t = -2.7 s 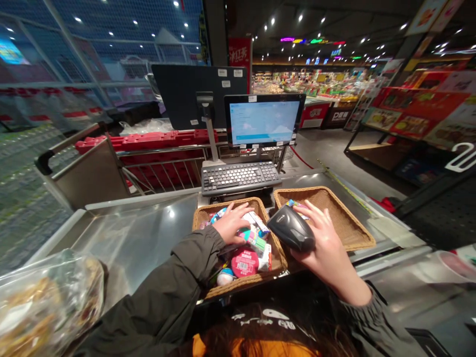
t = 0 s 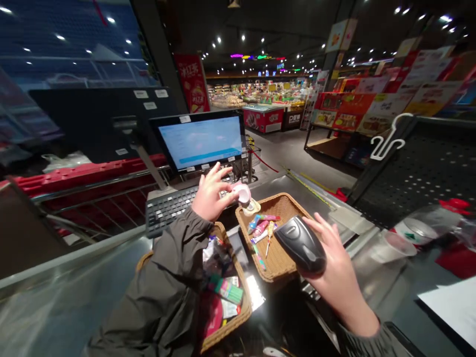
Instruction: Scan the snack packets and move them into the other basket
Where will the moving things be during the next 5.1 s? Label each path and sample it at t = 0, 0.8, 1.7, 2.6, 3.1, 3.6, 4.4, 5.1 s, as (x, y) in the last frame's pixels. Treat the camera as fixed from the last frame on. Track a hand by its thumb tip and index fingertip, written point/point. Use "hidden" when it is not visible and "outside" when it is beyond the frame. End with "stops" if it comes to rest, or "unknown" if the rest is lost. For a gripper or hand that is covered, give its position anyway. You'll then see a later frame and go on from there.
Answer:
black barcode scanner: (300, 245) (204, 291) (217, 276) (239, 266) (305, 245) (322, 240) (318, 238) (234, 261)
pale pink round candy packet: (245, 197) (148, 243) (168, 241) (193, 252) hidden hidden hidden hidden
yellow candy skewer packet: (269, 235) (269, 235) (269, 235) (269, 235) (269, 235) (274, 221) (281, 207) (143, 232)
left hand: (238, 195)/(234, 198) (132, 244)/(132, 252) (157, 240)/(155, 247) (192, 260)/(194, 258) (255, 240)/(259, 233) (275, 230)/(278, 229) (271, 202)/(271, 206) (122, 241)/(130, 244)
right hand: (296, 258)/(296, 234) (213, 303)/(198, 277) (227, 291)/(212, 266) (246, 281)/(237, 258) (305, 259)/(304, 242) (322, 252)/(321, 235) (316, 250)/(317, 229) (236, 279)/(229, 250)

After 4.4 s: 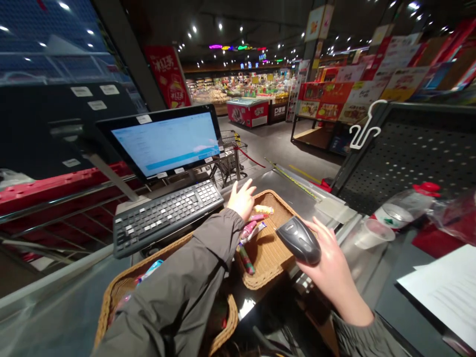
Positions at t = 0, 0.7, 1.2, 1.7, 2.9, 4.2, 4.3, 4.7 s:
black barcode scanner: (299, 240) (198, 289) (141, 339) (161, 321) (252, 256) (311, 228) stops
yellow candy skewer packet: (262, 209) (124, 242) (83, 273) (113, 273) (188, 262) (182, 258) stops
left hand: (252, 204)/(253, 208) (49, 286)/(66, 285) outside (13, 340)/(34, 336) (175, 281)/(179, 268) (277, 230)/(280, 230) (276, 232)/(280, 229) (274, 236)/(277, 238)
right hand: (298, 254)/(298, 231) (202, 310)/(191, 277) outside/(124, 330) (171, 342)/(150, 313) (257, 274)/(250, 254) (311, 238)/(311, 222) stops

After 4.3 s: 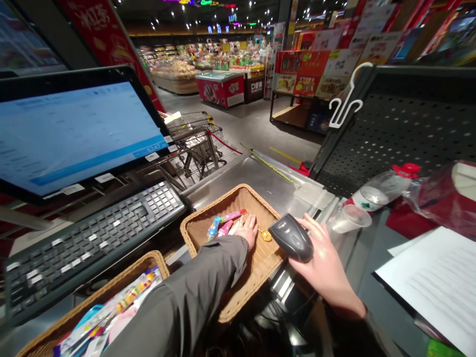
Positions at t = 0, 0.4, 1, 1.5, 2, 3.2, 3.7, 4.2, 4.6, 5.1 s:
black barcode scanner: (291, 238) (293, 238) (290, 242) (253, 260) outside outside outside (233, 264) (265, 247) (271, 236)
round orange lollipop: (266, 235) (266, 235) (259, 228) (200, 207) outside outside outside stops
left hand: (254, 232)/(259, 227) (253, 237)/(256, 237) (254, 221)/(257, 225) (169, 209)/(172, 215) outside outside outside (117, 355)/(122, 337) (211, 229)/(214, 227) (224, 222)/(227, 224)
right hand: (291, 251)/(289, 230) (292, 250)/(292, 231) (289, 255)/(290, 234) (256, 278)/(249, 249) outside/(48, 353) outside outside (235, 286)/(230, 259) (267, 264)/(263, 241) (272, 253)/(270, 230)

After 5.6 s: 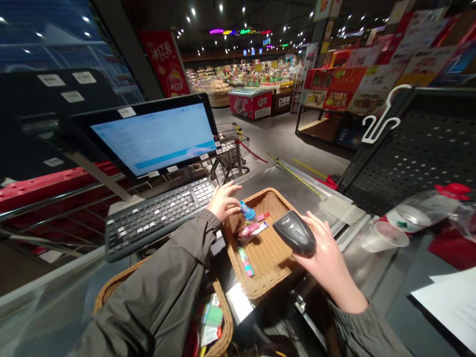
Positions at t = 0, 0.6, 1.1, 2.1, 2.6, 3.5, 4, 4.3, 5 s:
black barcode scanner: (295, 233) (231, 276) (133, 344) (184, 301) (207, 288) (298, 237) (297, 230) (296, 232) (260, 266)
blue candy bottle: (248, 211) (183, 237) (103, 283) (170, 299) (204, 321) (202, 331) stops
pink candy bottle: (248, 230) (248, 230) (248, 230) (248, 230) (248, 230) (248, 230) (255, 222) (259, 218) (208, 208)
left hand: (240, 210)/(240, 209) (155, 249)/(159, 250) (45, 320)/(60, 318) (149, 300)/(150, 302) (195, 317)/(193, 318) (258, 227)/(266, 224) unknown
right hand: (295, 248)/(294, 228) (236, 293)/(226, 266) outside/(120, 332) (193, 322)/(178, 292) (216, 310)/(200, 278) (297, 250)/(296, 229) (297, 244)/(296, 221) (296, 245)/(294, 223) (261, 282)/(255, 256)

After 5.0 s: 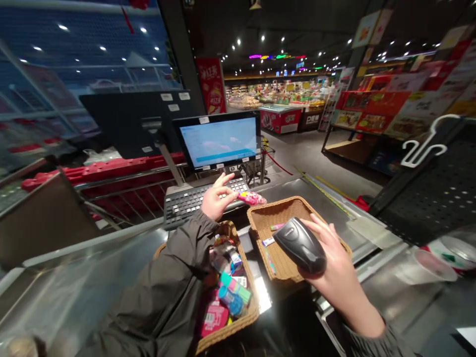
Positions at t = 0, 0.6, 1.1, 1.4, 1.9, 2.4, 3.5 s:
black barcode scanner: (300, 245) (253, 258) (248, 260) (245, 268) (237, 283) (234, 294) (230, 278)
pink candy bottle: (251, 198) (217, 265) (215, 261) (203, 248) (185, 250) (174, 252) (171, 278)
left hand: (238, 195)/(236, 201) (208, 268)/(212, 268) (206, 264)/(209, 265) (190, 258)/(197, 256) (170, 263)/(179, 258) (162, 266)/(169, 259) (167, 288)/(172, 286)
right hand: (299, 259)/(296, 236) (256, 274)/(249, 247) (254, 279)/(245, 256) (252, 285)/(242, 262) (246, 297)/(230, 276) (244, 303)/(225, 283) (237, 294)/(223, 274)

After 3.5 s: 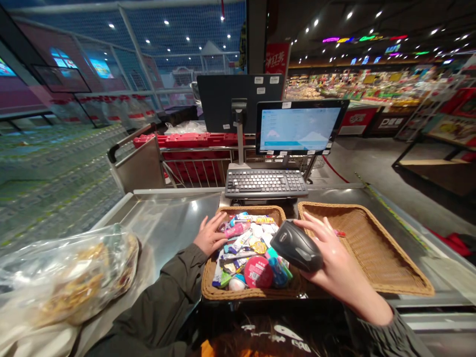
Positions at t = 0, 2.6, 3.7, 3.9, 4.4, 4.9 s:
black barcode scanner: (297, 246) (447, 267) (446, 267) (447, 263) (389, 245) (303, 233)
pink and green candy stick: (337, 235) (337, 235) (350, 234) (357, 221) (315, 185) (254, 191)
left hand: (226, 237)/(228, 238) (341, 246)/(337, 241) (358, 240)/(346, 234) (356, 221)/(353, 214) (309, 178)/(309, 181) (242, 191)/(242, 194)
right hand: (301, 261)/(292, 240) (434, 277)/(450, 256) (437, 277)/(450, 255) (437, 272)/(454, 252) (384, 256)/(387, 232) (309, 248)/(301, 224)

